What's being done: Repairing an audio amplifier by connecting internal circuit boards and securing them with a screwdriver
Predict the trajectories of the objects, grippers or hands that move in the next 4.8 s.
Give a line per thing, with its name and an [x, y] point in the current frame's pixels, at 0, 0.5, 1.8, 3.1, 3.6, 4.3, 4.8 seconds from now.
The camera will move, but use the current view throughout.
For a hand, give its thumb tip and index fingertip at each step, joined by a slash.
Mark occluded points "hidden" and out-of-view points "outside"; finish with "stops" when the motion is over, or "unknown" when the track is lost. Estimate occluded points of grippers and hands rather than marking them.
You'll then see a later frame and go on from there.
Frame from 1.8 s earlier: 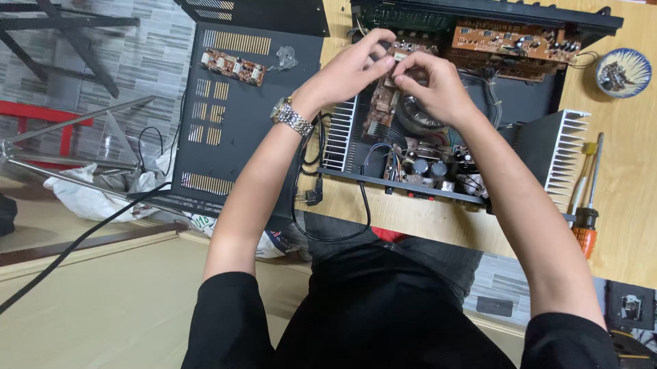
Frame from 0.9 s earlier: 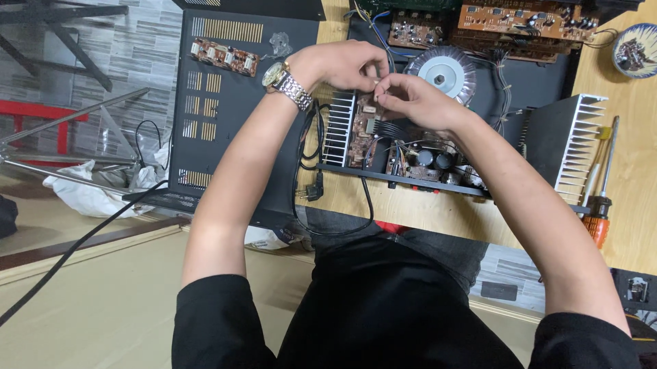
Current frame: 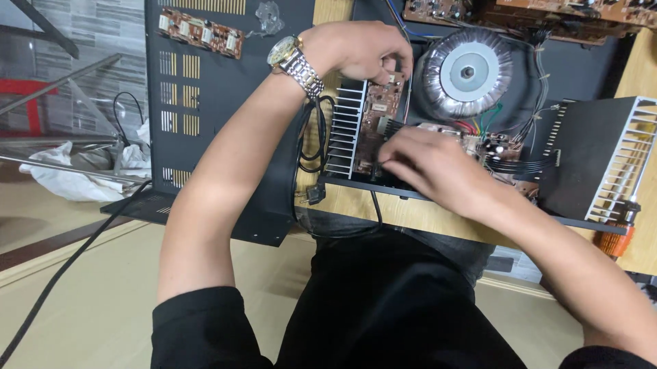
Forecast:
right hand: [384, 164]/[383, 161] [363, 174]/[372, 166] [362, 174]/[370, 162] [367, 169]/[372, 169] [366, 170]/[373, 169] [367, 167]/[368, 166] [368, 162]/[373, 163]

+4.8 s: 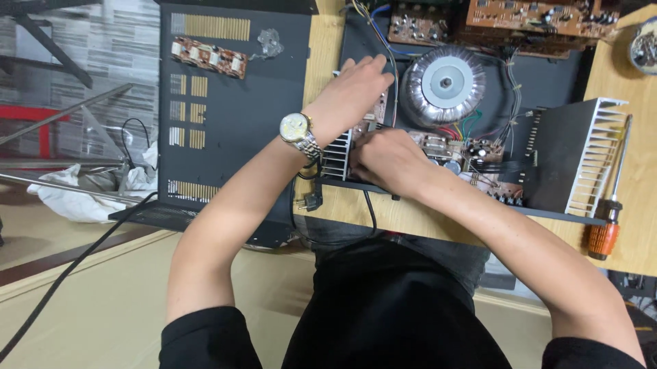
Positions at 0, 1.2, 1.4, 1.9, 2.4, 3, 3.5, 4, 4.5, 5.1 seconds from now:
long brown circuit board: [372, 122] [370, 128] [368, 132] [368, 133] [367, 135] [371, 116] [363, 127] [366, 137] stops
black ribbon cable with grey connector: hidden [386, 128] [412, 122] [411, 132] [396, 137] hidden hidden hidden hidden hidden
left hand: [362, 94]/[381, 91] [381, 93]/[387, 86] [378, 96]/[386, 86] [359, 95]/[381, 91] [356, 89]/[379, 89] [377, 96]/[378, 94] [367, 94]/[378, 89] [371, 93]/[380, 87] [367, 153]/[369, 123] [369, 161]/[355, 143]
right hand: [360, 167]/[365, 168] [409, 148]/[406, 124] [423, 149]/[414, 106] [427, 144]/[413, 125] [399, 152]/[397, 129] [351, 178]/[351, 166] [348, 165]/[352, 142] [367, 149]/[387, 115] [366, 149]/[377, 116] [366, 147]/[371, 123]

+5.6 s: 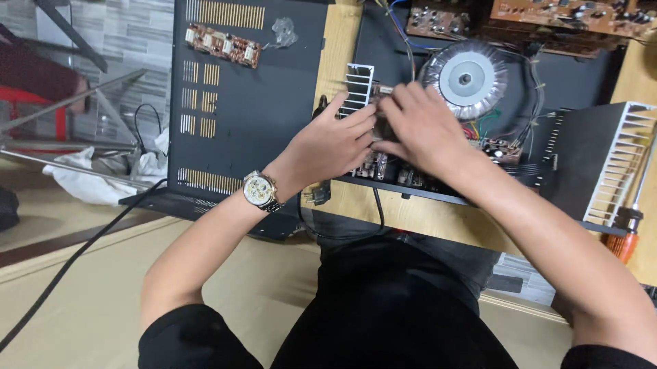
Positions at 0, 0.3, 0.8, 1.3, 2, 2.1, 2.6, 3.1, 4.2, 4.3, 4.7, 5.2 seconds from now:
long brown circuit board: [380, 133] [384, 130] [388, 136] [389, 134] [391, 131] [393, 129] [388, 130] [390, 123] [410, 44] [408, 48] [372, 164] [363, 169]
left hand: [375, 147]/[367, 134] [358, 180]/[364, 170] [334, 189]/[339, 180] [340, 181]/[344, 174] [337, 187]/[342, 181] [339, 192]/[344, 185] [340, 211]/[344, 198] [341, 212]/[342, 196] [332, 195]/[334, 178] [321, 189]/[325, 163] [348, 152]/[354, 120] [358, 161]/[358, 131]
right hand: [378, 148]/[385, 108] [380, 110]/[392, 94] [385, 129]/[396, 90] [399, 97]/[403, 97] [394, 90]/[397, 84] [393, 84]/[396, 80] [390, 99]/[396, 99] [392, 86]/[394, 90] outside outside [354, 91]/[350, 94] [347, 123]/[348, 108]

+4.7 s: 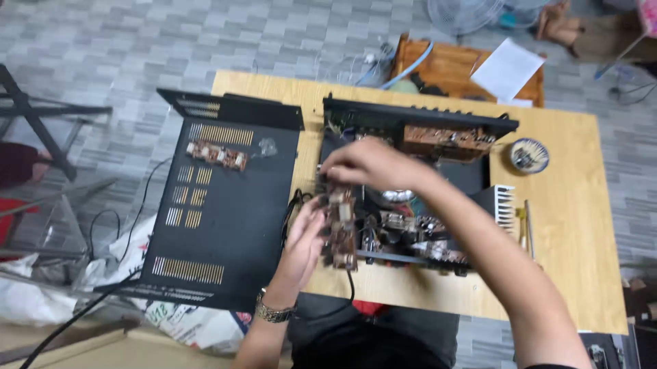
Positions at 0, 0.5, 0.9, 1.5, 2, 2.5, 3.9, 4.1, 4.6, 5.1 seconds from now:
long brown circuit board: [342, 220] [335, 227] [332, 226] [329, 220] [329, 225] [313, 207] [204, 239] [223, 235] [312, 196] [350, 195]
black ribbon cable with grey connector: [351, 201] [354, 202] [356, 203] [355, 211] [362, 222] [354, 207] [354, 207] [354, 206] [353, 205] [372, 207]
left hand: [324, 215]/[325, 197] [331, 222]/[329, 203] [323, 217]/[325, 202] [331, 211]/[323, 200] [339, 220]/[328, 205] [318, 203]/[312, 194] [202, 233]/[197, 227] [222, 230]/[219, 220] [319, 200]/[310, 180] [355, 196]/[351, 181]
right hand: [327, 172]/[324, 175] [324, 191]/[323, 184] [354, 204]/[359, 189] [354, 223]/[361, 209] [366, 222]/[366, 225] [329, 258]/[327, 246] [253, 209]/[259, 202] [258, 201]/[262, 192] [358, 212]/[362, 200] [375, 209]/[374, 219]

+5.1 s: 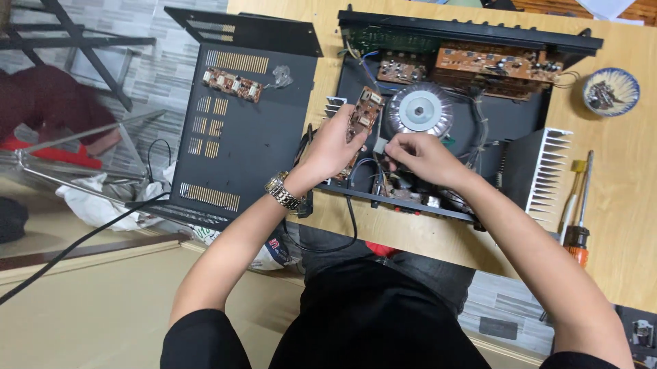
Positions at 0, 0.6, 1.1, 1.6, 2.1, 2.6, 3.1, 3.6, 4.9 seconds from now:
long brown circuit board: [358, 131] [369, 137] [371, 133] stops
left hand: [363, 133]/[361, 116] [375, 141]/[368, 119] [378, 141]/[372, 120] [374, 138]/[367, 114] stops

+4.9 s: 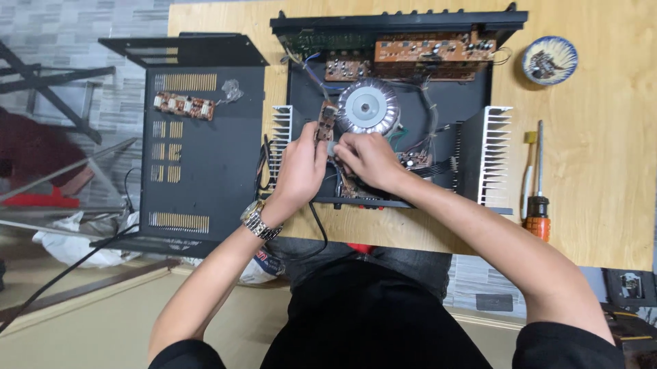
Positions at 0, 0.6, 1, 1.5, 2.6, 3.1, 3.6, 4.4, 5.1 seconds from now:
black ribbon cable with grey connector: [333, 149] [334, 148] [334, 145] [332, 147] [335, 148] [333, 149] [340, 142] stops
left hand: [319, 141]/[319, 124] [328, 145]/[320, 123] [330, 140]/[323, 124] [323, 138]/[314, 125] [203, 168]/[193, 164] [194, 191]/[202, 188] [212, 185]/[208, 178] [320, 180]/[316, 171] [324, 169]/[311, 158]
right hand: [336, 148]/[343, 161] [336, 147]/[340, 157] [335, 157]/[337, 137] [337, 158]/[332, 138] [341, 157]/[335, 138] [341, 159]/[334, 140] [344, 155]/[346, 134] [345, 153]/[349, 133] [345, 153]/[352, 135]

